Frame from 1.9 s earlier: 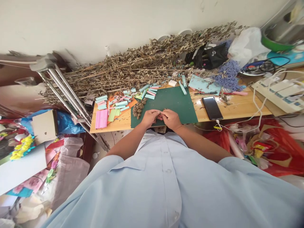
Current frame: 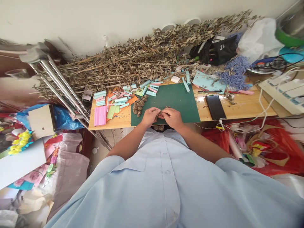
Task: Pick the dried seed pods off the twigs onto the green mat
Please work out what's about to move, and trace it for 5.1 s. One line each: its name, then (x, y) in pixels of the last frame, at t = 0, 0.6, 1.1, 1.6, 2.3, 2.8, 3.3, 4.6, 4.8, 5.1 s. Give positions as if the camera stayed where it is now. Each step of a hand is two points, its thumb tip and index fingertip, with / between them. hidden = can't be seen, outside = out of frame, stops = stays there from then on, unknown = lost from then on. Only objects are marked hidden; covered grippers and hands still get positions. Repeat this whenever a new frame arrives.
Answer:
right hand: (163, 113)/(161, 114) (162, 112)/(160, 113) (163, 113)/(161, 114) (162, 110)/(160, 111) (163, 113)/(161, 113) (162, 111)/(160, 111) (163, 112)/(160, 113) (162, 111)/(161, 111) (162, 112)/(161, 111) (168, 108)/(167, 108)

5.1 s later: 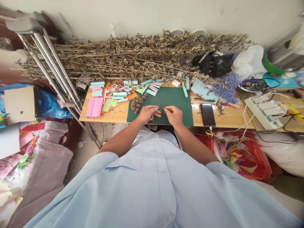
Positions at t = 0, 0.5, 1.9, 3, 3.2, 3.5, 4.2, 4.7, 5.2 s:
left hand: (159, 109)/(159, 108) (157, 108)/(156, 107) (156, 107)/(155, 107) (155, 101)/(156, 107) (156, 102)/(156, 107) (155, 101)/(155, 107) (155, 103)/(155, 109) (157, 104)/(158, 109) (158, 107)/(156, 111)
right hand: (166, 109)/(165, 108) (167, 110)/(164, 109) (162, 114)/(160, 113) (158, 113)/(155, 110) (159, 113)/(156, 111) (156, 118)/(155, 114) (158, 116)/(154, 112) (160, 113)/(159, 107) (158, 116)/(154, 109)

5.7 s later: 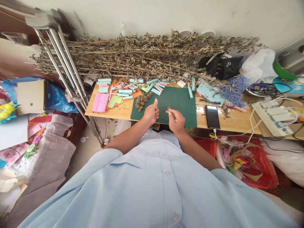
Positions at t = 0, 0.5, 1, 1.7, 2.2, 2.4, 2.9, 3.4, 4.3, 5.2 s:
small bunch of dried brown seed pods: (156, 113) (159, 112) (160, 105) (156, 109) (157, 109) (158, 109) (159, 109) (158, 112) (159, 114) (159, 115)
left hand: (158, 99)/(156, 109) (160, 97)/(157, 109) (159, 98)/(162, 101) (155, 95)/(156, 105) (156, 95)/(156, 107) (158, 96)/(156, 107) (161, 107)/(161, 105) (161, 107)/(162, 109) (164, 109)/(161, 112) (165, 112)/(163, 113)
right hand: (170, 113)/(168, 110) (177, 111)/(175, 109) (179, 109)/(177, 107) (179, 110)/(176, 108) (179, 109)/(177, 108) (179, 109)/(177, 108) (179, 109)/(177, 107) (164, 111)/(162, 104) (164, 113)/(161, 112) (164, 113)/(161, 114)

